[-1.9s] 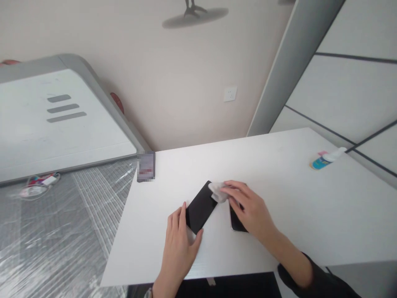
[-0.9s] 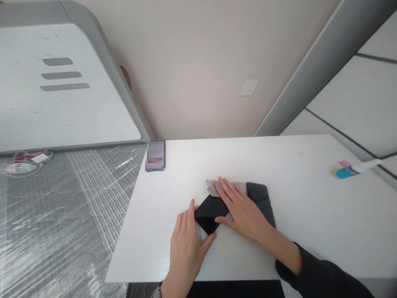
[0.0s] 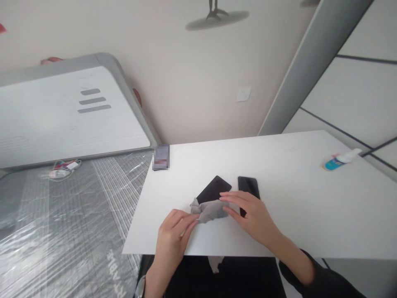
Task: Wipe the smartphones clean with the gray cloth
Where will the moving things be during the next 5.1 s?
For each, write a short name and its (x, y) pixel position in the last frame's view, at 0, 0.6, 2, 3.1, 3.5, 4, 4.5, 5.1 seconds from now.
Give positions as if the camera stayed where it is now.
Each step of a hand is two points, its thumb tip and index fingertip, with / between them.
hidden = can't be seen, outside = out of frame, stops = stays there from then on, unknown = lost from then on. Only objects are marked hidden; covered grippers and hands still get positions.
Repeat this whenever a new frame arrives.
white smartphone with black screen: (212, 195) (212, 195) (208, 198) (207, 202) (208, 199) stops
gray cloth: (212, 210) (218, 214) (207, 203) (212, 194) (206, 208) (206, 209) (206, 209) (208, 204)
left hand: (195, 219)/(200, 218) (192, 195)/(194, 183) (200, 221)/(188, 196) stops
right hand: (222, 207)/(216, 201) (221, 196)/(220, 188) (198, 239)/(196, 198) (197, 235)/(200, 195) (197, 250)/(193, 202) (198, 248)/(193, 202) (200, 247)/(196, 201) (201, 234)/(198, 195)

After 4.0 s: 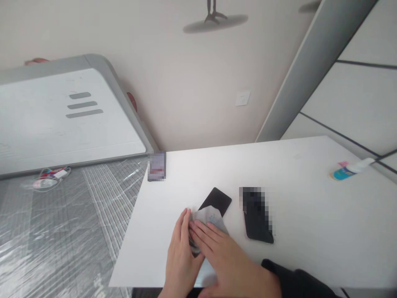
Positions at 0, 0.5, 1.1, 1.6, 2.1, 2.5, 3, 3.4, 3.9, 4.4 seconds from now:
white smartphone with black screen: (210, 215) (210, 215) (211, 215) (211, 213) (203, 210) (202, 216) (204, 228) (207, 219) (210, 220) (211, 220)
gray cloth: (208, 226) (208, 226) (210, 219) (210, 226) (218, 209) (226, 195) (207, 212) (202, 222) (203, 222) (206, 229)
left hand: (199, 239)/(189, 210) (200, 238)/(190, 211) (200, 239)/(189, 211) (197, 240)/(189, 210) (191, 225)/(193, 216) (196, 232)/(189, 209) (197, 243)/(181, 214) (198, 243)/(182, 214) (199, 245)/(190, 214) (198, 243)/(188, 214)
right hand: (201, 276)/(193, 217) (203, 276)/(197, 216) (203, 257)/(199, 209) (211, 239)/(199, 224) unknown

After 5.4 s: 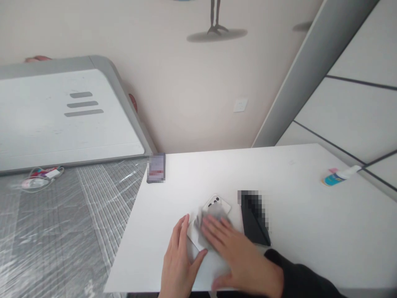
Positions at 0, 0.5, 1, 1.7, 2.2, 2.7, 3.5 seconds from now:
white smartphone with black screen: (209, 222) (210, 221) (215, 214) (214, 213) (208, 213) (219, 218) (205, 225)
gray cloth: (210, 227) (205, 230) (198, 226) (220, 204) (216, 209) (213, 224) (209, 226)
left hand: (197, 245)/(188, 217) (194, 248)/(186, 216) (197, 238)/(179, 216) (201, 235)/(197, 212) (203, 231)/(199, 214) (200, 235)/(208, 227) (198, 233)/(203, 232)
right hand: (210, 273)/(203, 220) (200, 274)/(193, 222) (195, 272)/(191, 222) (222, 209)/(221, 192) (214, 216)/(215, 193) (207, 233)/(204, 212) (210, 231)/(204, 223)

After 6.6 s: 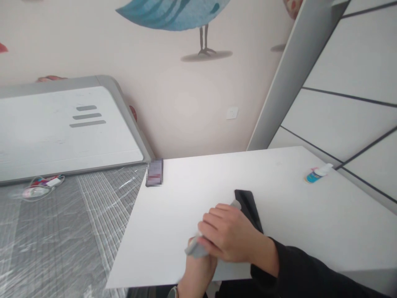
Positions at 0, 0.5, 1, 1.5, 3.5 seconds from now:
white smartphone with black screen: (211, 232) (204, 230) (205, 229) (205, 223) hidden
gray cloth: (210, 232) (219, 214) (209, 222) (206, 221) (221, 214)
left hand: (218, 235)/(212, 226) (200, 233)/(205, 228) (201, 233)/(201, 235) (201, 235)/(198, 239) unknown
right hand: (198, 232)/(207, 235) (227, 201)/(227, 216) (204, 221)/(199, 212) (186, 233)/(183, 221) (205, 238)/(191, 215)

